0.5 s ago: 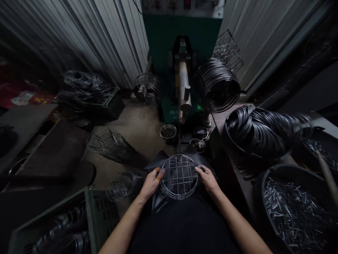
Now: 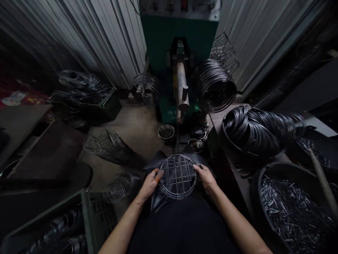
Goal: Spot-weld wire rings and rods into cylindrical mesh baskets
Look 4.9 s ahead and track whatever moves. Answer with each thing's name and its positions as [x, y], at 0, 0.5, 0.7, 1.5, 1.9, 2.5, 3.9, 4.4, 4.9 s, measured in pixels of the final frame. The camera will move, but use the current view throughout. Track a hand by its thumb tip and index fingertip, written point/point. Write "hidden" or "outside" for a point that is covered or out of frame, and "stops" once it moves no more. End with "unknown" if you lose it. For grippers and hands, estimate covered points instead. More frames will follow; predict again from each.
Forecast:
round wire mesh basket: [177, 176] [177, 177] [177, 176] [182, 152] [183, 145] [182, 147] [179, 134] [177, 130] [177, 136]
left hand: [163, 172]/[161, 178] [179, 149]/[177, 147] [177, 158]/[178, 154] [174, 158]/[173, 141] [179, 153]/[178, 137] [177, 152]/[177, 136] [179, 131]/[176, 120] [179, 124]/[176, 115] unknown
right hand: [193, 166]/[196, 170] [203, 162]/[202, 160] [208, 162]/[208, 162] [199, 159]/[197, 155] [186, 146]/[188, 146] [184, 155]/[181, 148] [185, 132]/[182, 126] [188, 123]/[187, 125] [209, 145]/[208, 145]

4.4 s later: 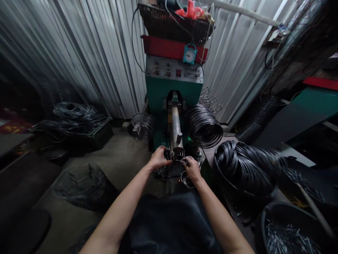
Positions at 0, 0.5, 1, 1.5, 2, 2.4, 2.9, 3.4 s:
round wire mesh basket: [170, 167] [170, 175] [170, 183] [174, 180] [177, 188] [176, 191] [174, 180] [173, 178]
right hand: [181, 160]/[180, 162] [203, 183]/[202, 183] [213, 190]/[214, 190] [206, 207]/[204, 204] [185, 190]/[182, 185] [180, 199]/[175, 193] [177, 186]/[174, 184] [175, 180]/[172, 178]

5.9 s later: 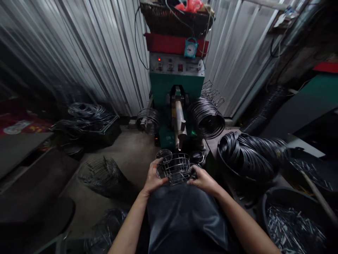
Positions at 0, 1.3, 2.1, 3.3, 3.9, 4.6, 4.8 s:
round wire mesh basket: [174, 169] [178, 168] [177, 161] [175, 153] [176, 166] [181, 174] [181, 176]
right hand: [189, 182]/[189, 175] [182, 173]/[178, 170] [181, 161]/[178, 161] [201, 176]/[201, 175] [204, 179]/[202, 178] [187, 176]/[188, 172] [186, 177]/[183, 176]

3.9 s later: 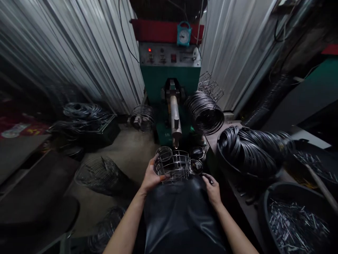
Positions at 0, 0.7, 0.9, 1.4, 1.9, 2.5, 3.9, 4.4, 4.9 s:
round wire mesh basket: [173, 166] [178, 174] [178, 176] [178, 174] [176, 167] [175, 162] [173, 153] stops
left hand: [168, 174]/[158, 155] [175, 181]/[173, 158] [175, 182]/[172, 159] [173, 180]/[170, 157] [172, 172]/[170, 151] [173, 163]/[169, 145] [174, 151]/[169, 136] unknown
right hand: [202, 178]/[201, 176] [184, 175]/[185, 172] [183, 177]/[179, 176] [181, 181]/[177, 178] [181, 172]/[176, 171] [179, 163]/[175, 161] [200, 182]/[200, 181] [197, 195]/[196, 194] [198, 200]/[196, 200]

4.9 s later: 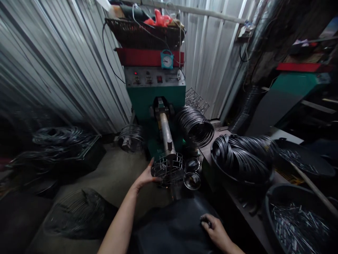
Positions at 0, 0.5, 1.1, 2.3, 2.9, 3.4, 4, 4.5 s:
round wire mesh basket: [168, 170] [166, 174] [173, 196] [173, 189] [172, 181] [171, 172] [168, 170] [165, 169]
left hand: [161, 177]/[155, 158] [161, 183]/[152, 167] [172, 206]/[165, 179] [169, 195]/[165, 171] [170, 182]/[164, 162] unknown
right hand: [201, 221]/[199, 222] [199, 217]/[198, 216] [182, 196]/[180, 192] [179, 194]/[173, 192] [175, 179]/[172, 177] [181, 180]/[183, 177] [198, 194]/[199, 193] [199, 201]/[198, 200]

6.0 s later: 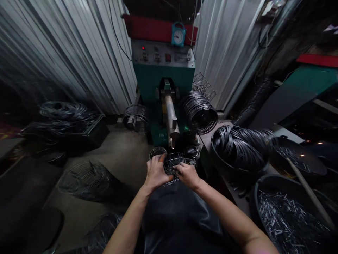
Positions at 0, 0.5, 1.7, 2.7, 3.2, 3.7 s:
round wire mesh basket: [173, 168] [173, 168] [172, 156] [169, 152] [168, 152] [172, 154]
left hand: [170, 174]/[167, 154] [170, 172]/[167, 152] [171, 155]/[165, 140] [150, 142]/[143, 135] [165, 157]/[151, 142] [171, 154]/[164, 139]
right hand: [178, 173]/[172, 168] [177, 173]/[172, 170] [181, 157]/[183, 151] [203, 183]/[202, 181] [204, 179]/[202, 176] [192, 185]/[192, 187]

